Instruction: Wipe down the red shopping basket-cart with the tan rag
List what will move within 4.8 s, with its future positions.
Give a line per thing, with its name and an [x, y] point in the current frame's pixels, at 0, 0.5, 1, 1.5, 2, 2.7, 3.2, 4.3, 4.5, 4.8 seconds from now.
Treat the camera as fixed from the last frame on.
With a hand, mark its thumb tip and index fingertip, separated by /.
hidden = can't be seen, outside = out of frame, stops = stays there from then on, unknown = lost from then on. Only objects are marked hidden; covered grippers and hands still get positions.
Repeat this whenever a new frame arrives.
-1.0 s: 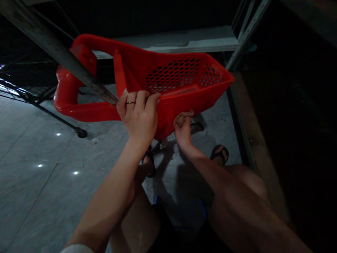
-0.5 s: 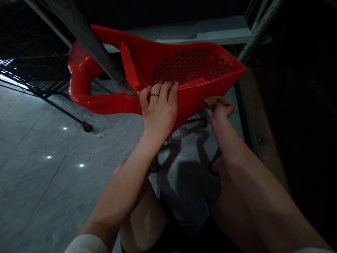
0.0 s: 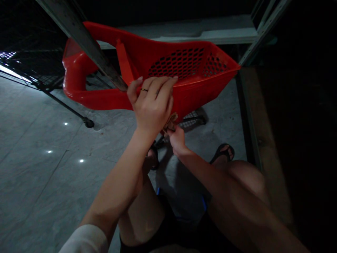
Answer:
red plastic shopping cart: [158, 70] [149, 81] [146, 65] [161, 71] [156, 71] [154, 74] [155, 74] [161, 72] stops
tan rag: [171, 122] [186, 95] [186, 97] [154, 104] [177, 95] [173, 102] [169, 103] [174, 118] [176, 118] [172, 130]
left hand: [167, 92]/[175, 79] [112, 84]/[95, 71] [167, 92]/[168, 65] [117, 76]/[126, 76] [121, 79]/[130, 79] [105, 79]/[122, 81] [108, 77]/[126, 78] [115, 78]/[132, 81] stops
right hand: [169, 129]/[166, 123] [182, 105]/[186, 86] [190, 102]/[189, 81] [160, 124]/[145, 111] [178, 109]/[174, 96] [169, 121]/[161, 106] [176, 111]/[171, 93] [175, 123]/[175, 119] [174, 126]/[175, 123] [177, 128]/[178, 126]

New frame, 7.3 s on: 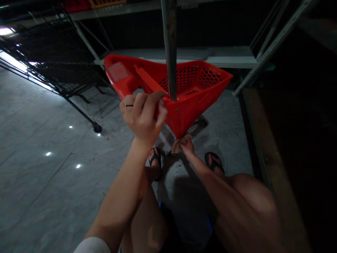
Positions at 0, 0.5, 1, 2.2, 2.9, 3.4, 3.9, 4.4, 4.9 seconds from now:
red plastic shopping cart: [173, 90] [172, 85] [179, 96] [202, 91] [196, 89] [195, 86] [202, 91] [205, 91] [212, 89]
tan rag: [181, 143] [201, 110] [227, 118] [254, 90] [262, 82] [216, 89] [245, 81] [279, 82] [273, 80]
left hand: [162, 102]/[162, 98] [178, 108]/[180, 103] [167, 105]/[170, 91] [177, 99]/[179, 101] [172, 99]/[175, 97] [176, 103]/[179, 98] [168, 96]/[172, 98] [174, 100]/[179, 93] [186, 101]/[188, 94]
right hand: [182, 141]/[184, 140] [198, 116]/[203, 107] [221, 146]/[211, 133] [254, 93]/[244, 77] [266, 88]/[258, 72] [211, 108]/[207, 87] [231, 109]/[228, 86] [283, 100]/[284, 78] [271, 110]/[285, 81]

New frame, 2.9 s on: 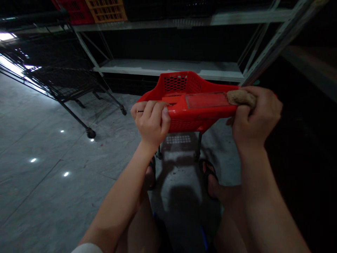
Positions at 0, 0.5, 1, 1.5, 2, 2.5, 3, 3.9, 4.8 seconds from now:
red plastic shopping cart: [187, 102] [186, 99] [192, 104] [194, 104] [200, 103] [208, 105] [205, 97] [194, 100] [197, 107]
tan rag: [241, 98] [202, 104] [226, 99] [254, 100] [249, 98] [263, 91] [216, 110] [208, 118] [178, 110]
left hand: [165, 110]/[169, 108] [169, 113]/[172, 109] [161, 107]/[166, 108] [167, 111]/[172, 105] [177, 112]/[180, 106] [189, 129]/[206, 122] [205, 126]/[206, 112] [204, 122]/[204, 104] [186, 109]/[187, 108]
right hand: [245, 104]/[237, 91] [199, 119]/[195, 101] [216, 121]/[212, 102] [258, 115]/[256, 97] [250, 123]/[257, 100] [268, 111]/[270, 92] [226, 126]/[228, 108] unknown

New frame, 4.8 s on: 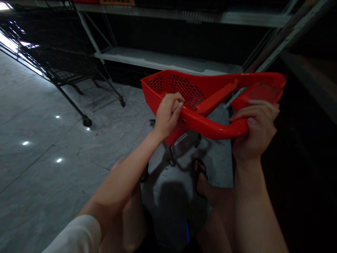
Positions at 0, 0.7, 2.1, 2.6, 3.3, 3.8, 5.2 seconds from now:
red plastic shopping cart: [195, 104] [193, 108] [210, 116] [223, 118] [219, 118] [195, 106] [199, 107]
tan rag: [176, 105] [159, 104] [220, 93] [226, 111] [216, 117] [215, 117] [162, 110]
left hand: [184, 105]/[185, 104] [163, 105]/[167, 104] [221, 91]/[229, 94] [231, 115]/[243, 115] [219, 119]/[234, 118] [219, 123]/[224, 119] [180, 114]/[183, 111]
right hand: [248, 121]/[231, 121] [268, 123]/[248, 125] [268, 133]/[262, 139] [282, 139]/[277, 147] [275, 131]/[269, 138] [274, 121]/[265, 125] [201, 116]/[202, 117]

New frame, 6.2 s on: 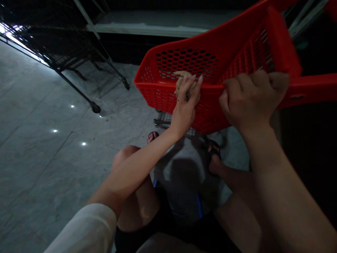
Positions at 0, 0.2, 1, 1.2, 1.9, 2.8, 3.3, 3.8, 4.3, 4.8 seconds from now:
red plastic shopping cart: [219, 77] [217, 77] [223, 73] [222, 80] [216, 71] [229, 71] [241, 69] [241, 76] [236, 77] [236, 78]
tan rag: [184, 83] [170, 79] [207, 84] [177, 85] [217, 85] [156, 92] [214, 100] [267, 91] [273, 85] [222, 96]
left hand: [193, 100]/[206, 81] [176, 96]/[184, 80] [209, 97]/[223, 82] [176, 96]/[186, 82] [216, 88]/[233, 69] [155, 91]/[161, 87] [207, 102]/[219, 70] [207, 121]/[198, 116] [189, 120]/[179, 117] [186, 119]/[177, 119]
right hand: [226, 89]/[228, 88] [227, 91]/[224, 86] [234, 91]/[232, 86] [235, 92]/[232, 85] [239, 93]/[242, 83] [236, 93]/[237, 88] [226, 98]/[224, 87] [266, 99]/[266, 85] [270, 90]/[264, 79] [226, 111]/[215, 97]

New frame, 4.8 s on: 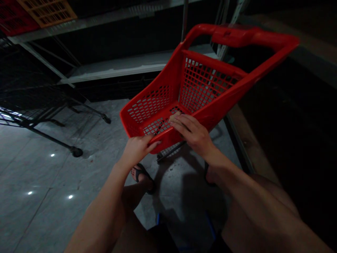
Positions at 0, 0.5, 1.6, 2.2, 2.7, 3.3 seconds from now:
red plastic shopping cart: [184, 100] [185, 102] [183, 94] [183, 92] [181, 95] [182, 101]
tan rag: [176, 118] [237, 91] [184, 124] [160, 146] [182, 124] [225, 107]
left hand: [159, 142]/[153, 144] [163, 141]/[155, 144] [165, 132]/[159, 135] [158, 131]/[154, 136] [156, 133]/[153, 139] [157, 141]/[153, 143]
right hand: [185, 128]/[170, 120] [222, 103]/[223, 95] [184, 130]/[183, 125] [163, 145]/[160, 143] [180, 129]/[181, 126] [226, 107]/[231, 101]

